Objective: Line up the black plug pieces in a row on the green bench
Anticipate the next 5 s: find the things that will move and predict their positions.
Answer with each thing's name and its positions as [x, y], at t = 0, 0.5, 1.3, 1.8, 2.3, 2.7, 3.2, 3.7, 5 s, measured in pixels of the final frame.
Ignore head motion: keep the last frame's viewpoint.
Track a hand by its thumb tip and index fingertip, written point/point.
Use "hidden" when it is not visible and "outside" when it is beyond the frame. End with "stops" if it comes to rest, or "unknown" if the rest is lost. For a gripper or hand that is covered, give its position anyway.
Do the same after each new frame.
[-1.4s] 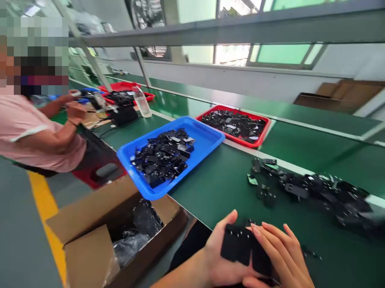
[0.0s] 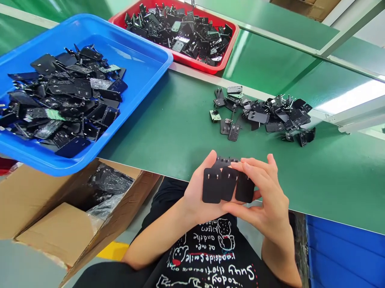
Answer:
bunch of black plug pieces: [227, 185] [223, 188] [207, 151] [180, 114] [180, 131] [179, 134] [179, 127] [177, 128] hidden
left hand: [215, 155]/[246, 168] [210, 152]/[255, 160] [198, 120]/[236, 127] [160, 69]/[214, 76] [154, 89]/[212, 85] [152, 90]/[212, 86] [153, 88]/[206, 85] [149, 85]/[208, 82] [16, 92]/[87, 79]
right hand: [223, 204]/[243, 165] [229, 211]/[255, 165] [271, 211]/[297, 170] [269, 207]/[284, 174] [263, 205]/[278, 174] [262, 203]/[273, 173] [258, 200]/[264, 176] [256, 200]/[258, 178] unknown

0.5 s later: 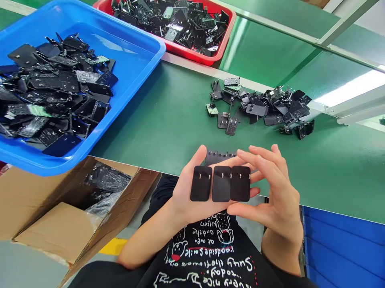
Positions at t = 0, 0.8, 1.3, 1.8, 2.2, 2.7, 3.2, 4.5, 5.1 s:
bunch of black plug pieces: [221, 183] [203, 146] [173, 106] [172, 125] [172, 128] [172, 120] [170, 122] hidden hidden
left hand: [207, 147]/[253, 153] [193, 113]/[233, 120] [148, 56]/[208, 63] [141, 78]/[206, 73] [139, 78]/[206, 74] [141, 77]/[200, 74] [135, 73]/[202, 69] outside/[71, 71] [120, 131]/[149, 128]
right hand: [226, 207]/[253, 159] [270, 206]/[297, 163] [267, 202]/[284, 167] [262, 199]/[276, 167] [261, 197]/[271, 167] [256, 195]/[262, 170] [254, 195]/[257, 172] unknown

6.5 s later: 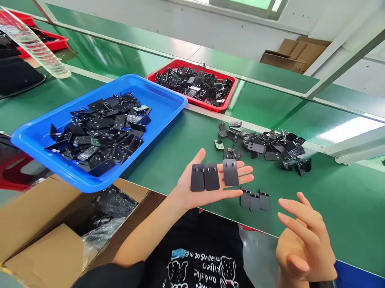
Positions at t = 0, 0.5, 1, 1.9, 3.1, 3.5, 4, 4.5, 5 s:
bunch of black plug pieces: [212, 177] [217, 180] [222, 190] [227, 192] [226, 188] [175, 196] hidden hidden hidden
bunch of black plug pieces: [255, 201] [255, 201] [255, 201] [255, 201] [255, 201] [255, 201] [255, 201] [244, 208] [247, 213]
left hand: [206, 149]/[244, 163] [212, 150]/[248, 169] [218, 160]/[240, 181] [219, 160]/[252, 180] [220, 158]/[254, 174] [179, 171]/[193, 171] [121, 125]/[145, 108] [202, 161]/[216, 160] [219, 175]/[237, 177]
right hand: [297, 262]/[281, 218] [231, 191]/[240, 162] [224, 206]/[228, 176] [234, 207]/[240, 175] [235, 203]/[244, 173] [213, 167]/[203, 144] [245, 157]/[241, 144] [231, 219]/[239, 196] [238, 209]/[240, 201]

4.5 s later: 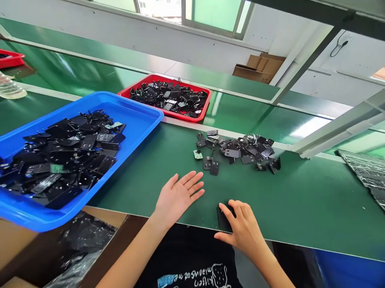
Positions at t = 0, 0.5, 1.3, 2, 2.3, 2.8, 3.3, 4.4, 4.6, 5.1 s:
bunch of black plug pieces: [226, 218] [226, 223] [198, 223] [199, 215] [201, 215] [207, 214] [205, 216] [205, 213] [205, 213] [196, 215]
left hand: [181, 175]/[194, 173] [200, 187]/[217, 187] [206, 186]/[217, 197] [204, 185]/[218, 197] [203, 185]/[223, 195] [202, 182]/[230, 192] [201, 182]/[231, 191] [201, 186]/[228, 194] [201, 186]/[227, 195] [194, 185]/[224, 193]
right hand: [215, 232]/[221, 205] [220, 220]/[222, 211] [199, 238]/[202, 200] [206, 233]/[204, 194] [208, 232]/[209, 194] [222, 224]/[220, 196] [220, 227]/[218, 206] [223, 209]/[221, 200] [210, 229]/[213, 195] [234, 202]/[247, 177]

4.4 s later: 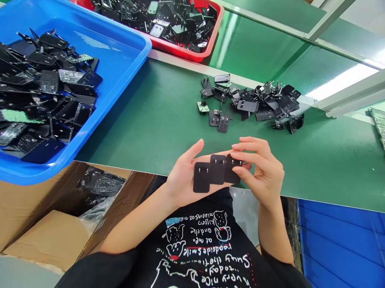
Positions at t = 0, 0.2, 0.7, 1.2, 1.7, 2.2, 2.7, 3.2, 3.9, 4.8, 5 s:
bunch of black plug pieces: [215, 172] [215, 172] [211, 173] [181, 139] [179, 130] [161, 143] hidden hidden hidden hidden hidden
black plug piece: hidden hidden [260, 142] [280, 142] [213, 116] [206, 139] hidden hidden hidden hidden hidden
left hand: [205, 142]/[239, 151] [204, 142]/[238, 152] [196, 140]/[234, 149] [159, 108]/[202, 114] [165, 100]/[199, 109] [159, 123]/[170, 123] outside [90, 127]/[85, 102] [186, 131]/[180, 124] [179, 155]/[183, 142] [173, 156]/[177, 149]
right hand: [232, 167]/[231, 157] [216, 187]/[222, 151] [251, 160]/[280, 125] [267, 153]/[299, 126] [210, 130]/[225, 85] [207, 150]/[201, 129] [181, 114]/[167, 92] [200, 108]/[198, 96] [210, 149]/[207, 146] [198, 160]/[202, 148] [206, 161]/[198, 152]

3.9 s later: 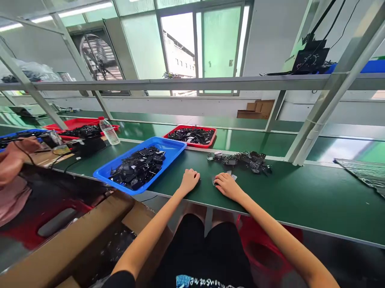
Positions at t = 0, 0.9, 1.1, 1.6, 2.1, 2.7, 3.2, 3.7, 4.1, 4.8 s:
black plug piece: hidden [195, 186] [195, 184] [194, 186] [190, 179] [193, 181] [201, 177] [200, 169] stops
black plug piece: hidden hidden hidden hidden hidden hidden [221, 175] [206, 171] [202, 170] [202, 170]
black plug piece: hidden hidden hidden hidden hidden hidden hidden [225, 180] [227, 179] [222, 187]
left hand: [202, 176]/[199, 174] [198, 188]/[200, 181] [195, 187]/[197, 185] [196, 197]/[194, 192] [200, 194]/[199, 186] [200, 191]/[201, 179] [208, 194]/[206, 182] [209, 197]/[206, 183] [211, 197]/[208, 181] [212, 199]/[209, 185]
right hand: [215, 187]/[214, 184] [208, 192]/[211, 185] [213, 193]/[207, 185] unknown

